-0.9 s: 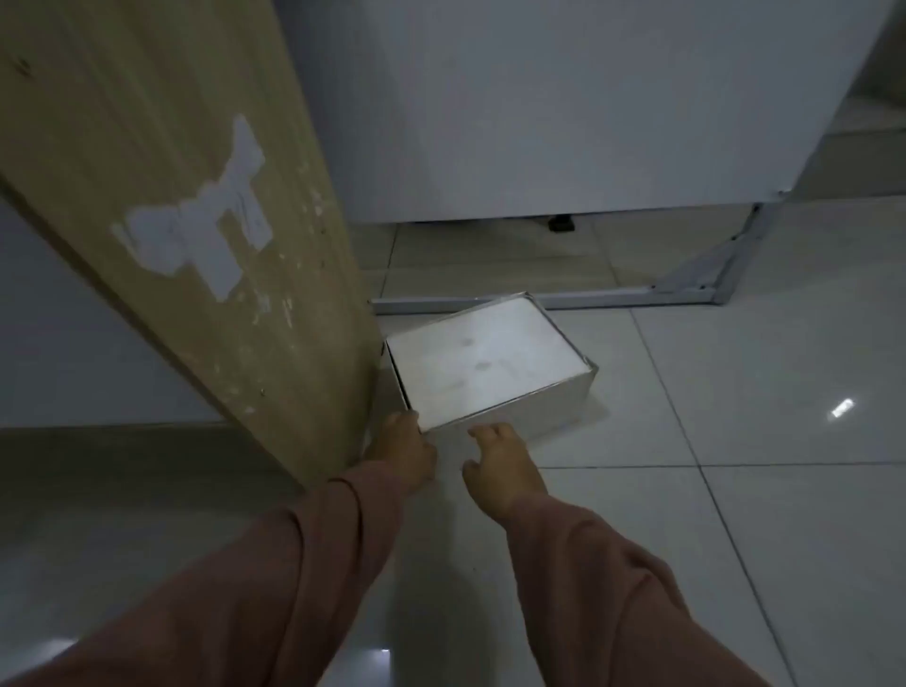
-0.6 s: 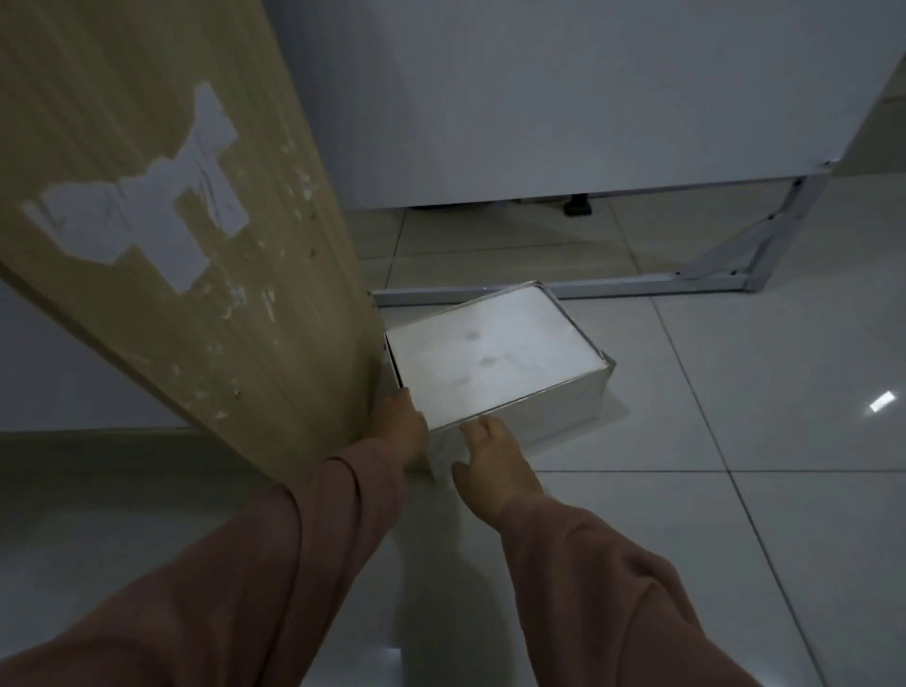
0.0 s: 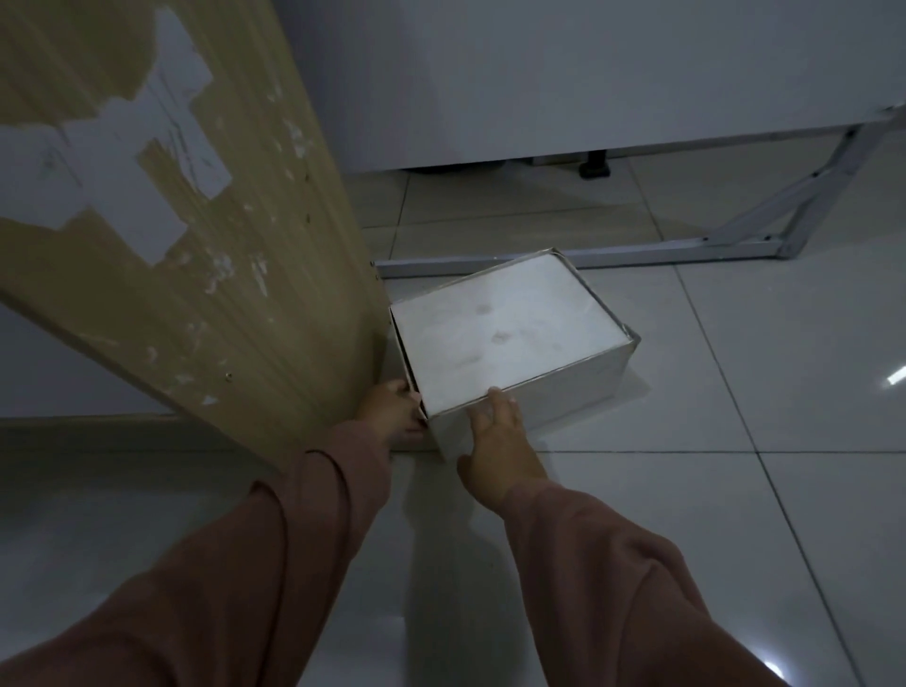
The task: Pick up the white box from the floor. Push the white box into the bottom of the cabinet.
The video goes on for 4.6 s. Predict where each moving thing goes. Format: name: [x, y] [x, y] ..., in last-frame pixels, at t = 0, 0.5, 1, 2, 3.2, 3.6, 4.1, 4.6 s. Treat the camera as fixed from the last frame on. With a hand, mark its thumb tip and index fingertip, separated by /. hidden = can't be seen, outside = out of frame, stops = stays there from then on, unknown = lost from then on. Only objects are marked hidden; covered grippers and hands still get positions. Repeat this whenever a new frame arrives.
white cardboard box: [510, 337] [494, 354] [496, 359] [532, 373] [531, 359] [502, 400] [382, 603] outside
left hand: [417, 396]/[424, 388] [471, 447]/[476, 437] [416, 391]/[404, 400] [440, 364]/[439, 384] [440, 385]/[466, 411] [387, 438]/[424, 462] [217, 633]/[286, 674] outside
right hand: [468, 453]/[469, 405] [485, 435]/[528, 394] [483, 434]/[528, 434] [613, 430]/[589, 433] [635, 410]/[615, 413] [639, 460]/[618, 463] outside/[581, 685] outside

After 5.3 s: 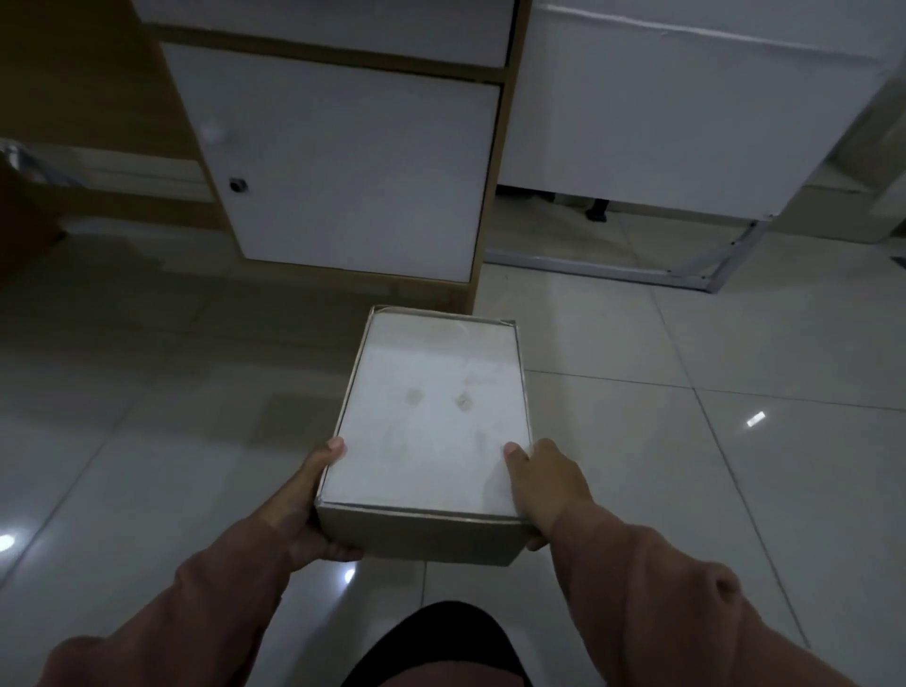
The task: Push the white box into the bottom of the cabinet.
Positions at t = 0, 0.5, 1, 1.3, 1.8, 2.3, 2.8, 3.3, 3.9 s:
white cardboard box: [435, 418] [378, 417] [387, 408] [387, 403] [390, 392] [393, 368] [397, 356] [401, 333] [403, 319]
left hand: [343, 443]/[370, 471] [304, 441]/[324, 468] [323, 470]/[320, 446] [370, 467]/[317, 444] [370, 453]/[319, 433] [388, 446]/[345, 416] [388, 444]/[357, 395] [392, 420]/[363, 378] [384, 413]/[363, 376]
right hand: [509, 436]/[525, 449] [445, 450]/[451, 454] [429, 483]/[431, 458] [412, 493]/[399, 454] [400, 466]/[391, 439] [404, 439]/[397, 417] [396, 448]/[392, 407] [396, 417]/[398, 374] [418, 379]/[407, 344]

